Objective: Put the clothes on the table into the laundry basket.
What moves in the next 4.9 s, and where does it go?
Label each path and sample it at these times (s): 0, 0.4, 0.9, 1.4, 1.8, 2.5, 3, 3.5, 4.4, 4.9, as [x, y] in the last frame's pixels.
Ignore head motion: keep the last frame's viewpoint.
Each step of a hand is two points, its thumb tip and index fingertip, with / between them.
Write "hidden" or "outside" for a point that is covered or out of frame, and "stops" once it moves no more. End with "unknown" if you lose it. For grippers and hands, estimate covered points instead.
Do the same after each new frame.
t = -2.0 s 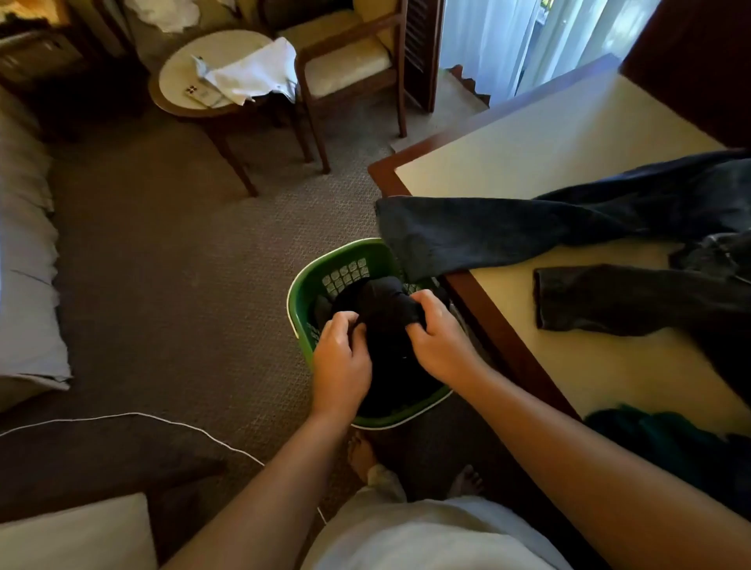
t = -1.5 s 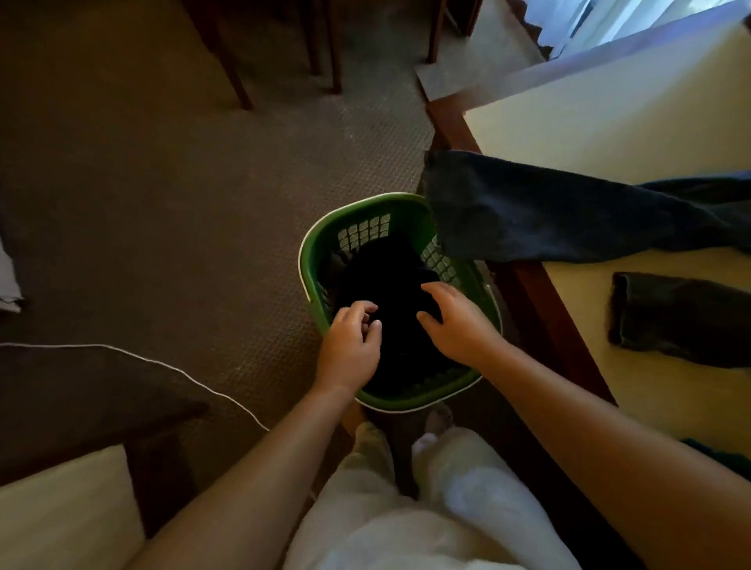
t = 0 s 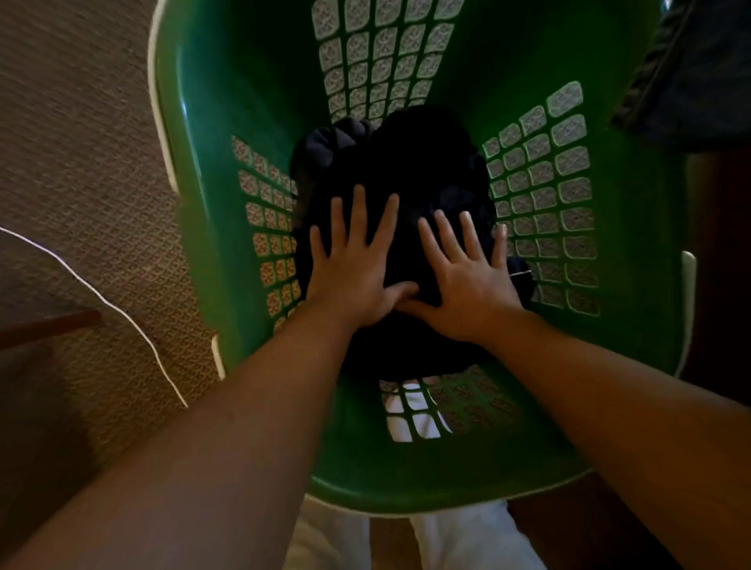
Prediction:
black garment: [411, 235] [406, 237] [463, 390] [463, 390] [463, 390] hidden hidden hidden hidden hidden
left hand: [418, 285]/[390, 190] [391, 335]/[393, 247] [401, 317]/[397, 219] unknown
right hand: [395, 302]/[426, 214] [425, 335]/[419, 244] [430, 345]/[442, 222] unknown

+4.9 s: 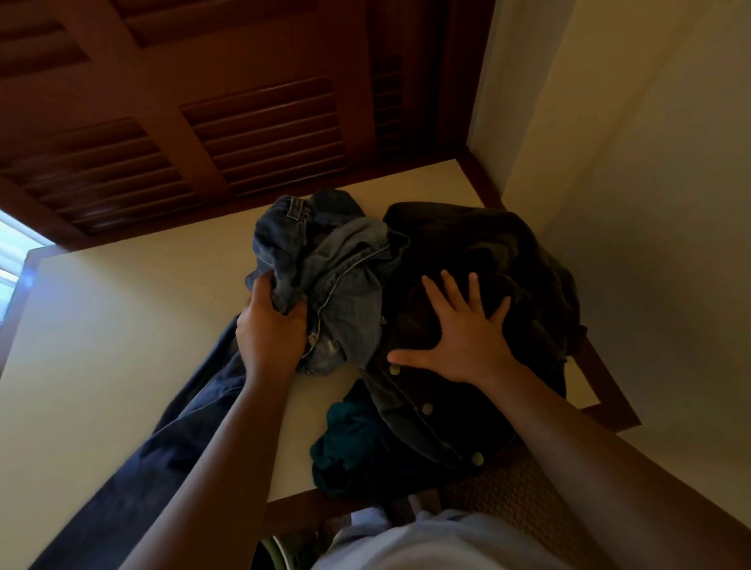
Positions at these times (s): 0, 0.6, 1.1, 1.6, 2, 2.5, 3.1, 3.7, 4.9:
blue jeans: [317, 282] [327, 288] [335, 286] [327, 292] [299, 277] [104, 236] outside outside outside
dark buttoned jacket: [475, 317] [475, 317] [473, 315] [468, 324] [455, 314] [301, 255] outside outside outside
left hand: [299, 298]/[282, 278] [384, 335]/[340, 255] [401, 353]/[378, 277] [351, 332]/[344, 309] [311, 322]/[299, 302] [100, 296]/[77, 279] outside outside outside
right hand: [393, 354]/[428, 273] [410, 378]/[428, 284] [412, 384]/[423, 287] [408, 377]/[416, 318] [411, 310]/[420, 280] [245, 237]/[260, 218] outside outside outside

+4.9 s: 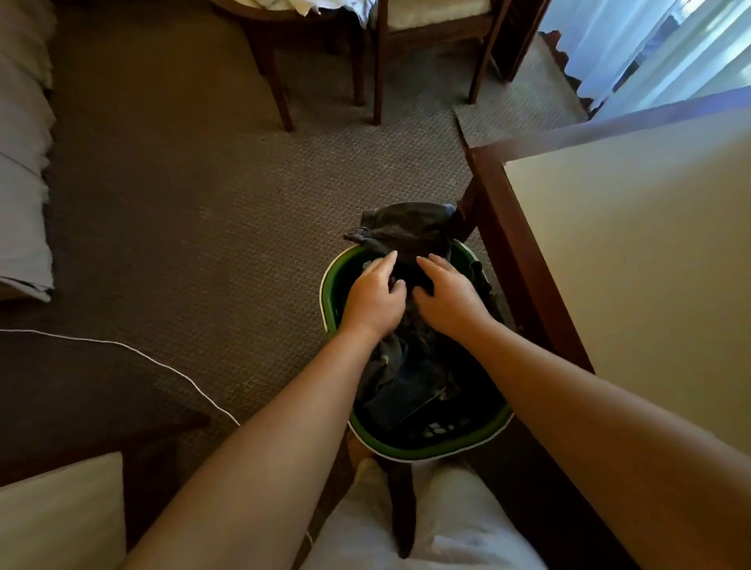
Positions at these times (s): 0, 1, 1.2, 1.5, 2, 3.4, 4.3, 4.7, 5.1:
blue jeans: [393, 376] [393, 376] [393, 376] [390, 354] [393, 350] [406, 366] [398, 376] [400, 367] [400, 368]
dark buttoned jacket: [428, 294] [441, 334] [432, 328] [432, 328] [432, 328] [434, 324] [433, 324] [438, 328] [438, 328]
left hand: [398, 279]/[391, 252] [395, 291]/[397, 270] [381, 277]/[380, 258] [393, 236]/[380, 217] [387, 247]/[393, 247] [397, 337]/[389, 305] [395, 348]/[383, 313] [408, 403]/[392, 349] [408, 402]/[394, 355]
right hand: [415, 286]/[422, 252] [407, 298]/[408, 301] [426, 242]/[426, 239] [416, 220]/[427, 199] [424, 239]/[424, 214] [401, 317]/[405, 304] [402, 346]/[417, 317] [416, 405]/[422, 350] [420, 400]/[417, 354]

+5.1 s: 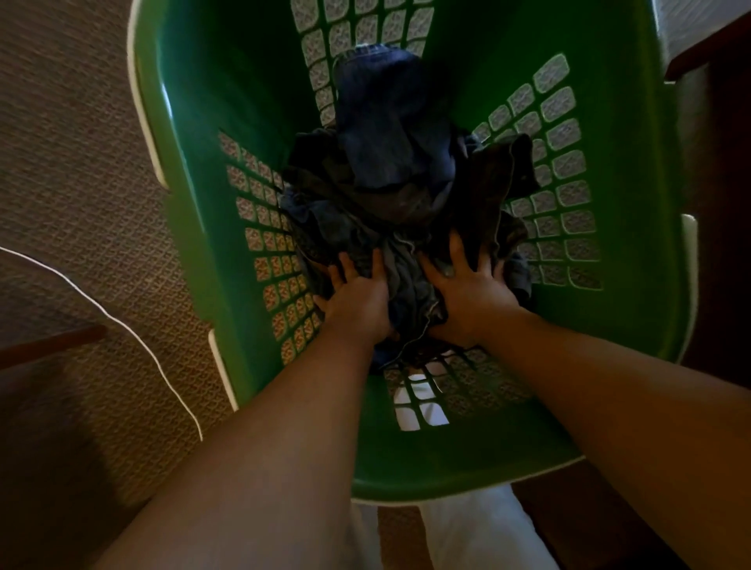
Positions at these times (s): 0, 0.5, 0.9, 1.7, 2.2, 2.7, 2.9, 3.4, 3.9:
blue jeans: [387, 270] [404, 333] stops
left hand: [398, 330]/[377, 246] [451, 253]/[391, 153] unknown
right hand: [420, 329]/[420, 247] [420, 328]/[470, 155] unknown

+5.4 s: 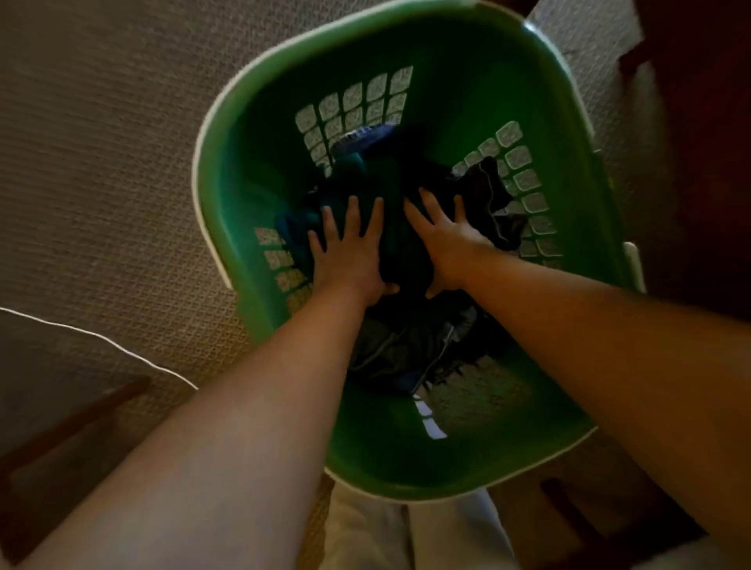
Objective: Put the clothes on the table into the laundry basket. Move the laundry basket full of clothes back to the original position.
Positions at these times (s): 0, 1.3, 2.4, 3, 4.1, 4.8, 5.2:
teal garment: [381, 229] [392, 245] stops
green laundry basket: [411, 253] [411, 253] [411, 253] [439, 266] outside outside outside
left hand: [396, 288]/[375, 198] [402, 323]/[379, 258] [350, 243]/[397, 135] [358, 101]/[348, 44] outside unknown
right hand: [423, 301]/[405, 198] [430, 324]/[439, 274] [529, 490]/[588, 457] [476, 460]/[473, 468] [339, 193]/[303, 274] outside outside

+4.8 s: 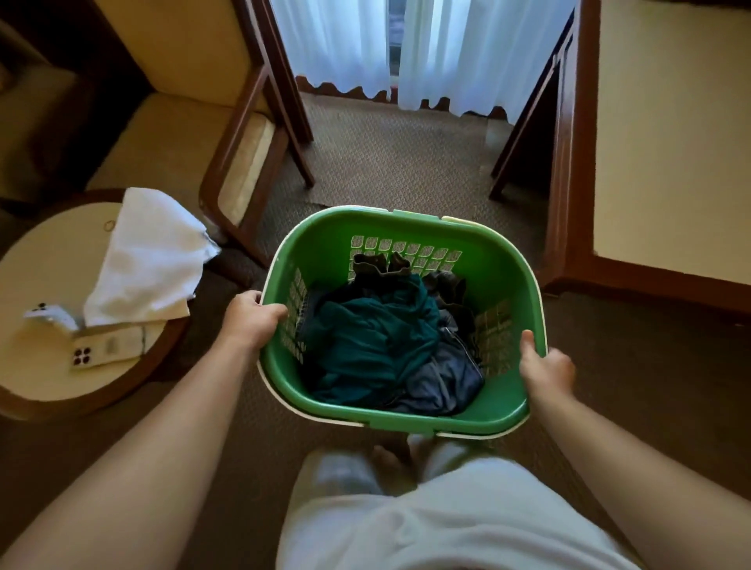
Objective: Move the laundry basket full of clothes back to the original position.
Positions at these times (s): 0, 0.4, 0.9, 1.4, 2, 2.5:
green laundry basket: [401, 323] [377, 255] [408, 218] [436, 207] [452, 222] [451, 219]
left hand: [285, 315]/[280, 312] [275, 219]/[273, 213] [335, 148]/[333, 143] [417, 126]/[416, 122] [449, 148]/[449, 145] [429, 177]/[462, 164]
right hand: [526, 330]/[526, 359] [482, 294]/[477, 321] [481, 288]/[468, 315] [456, 285]/[426, 303] [439, 295]/[418, 301] [433, 253]/[449, 286]

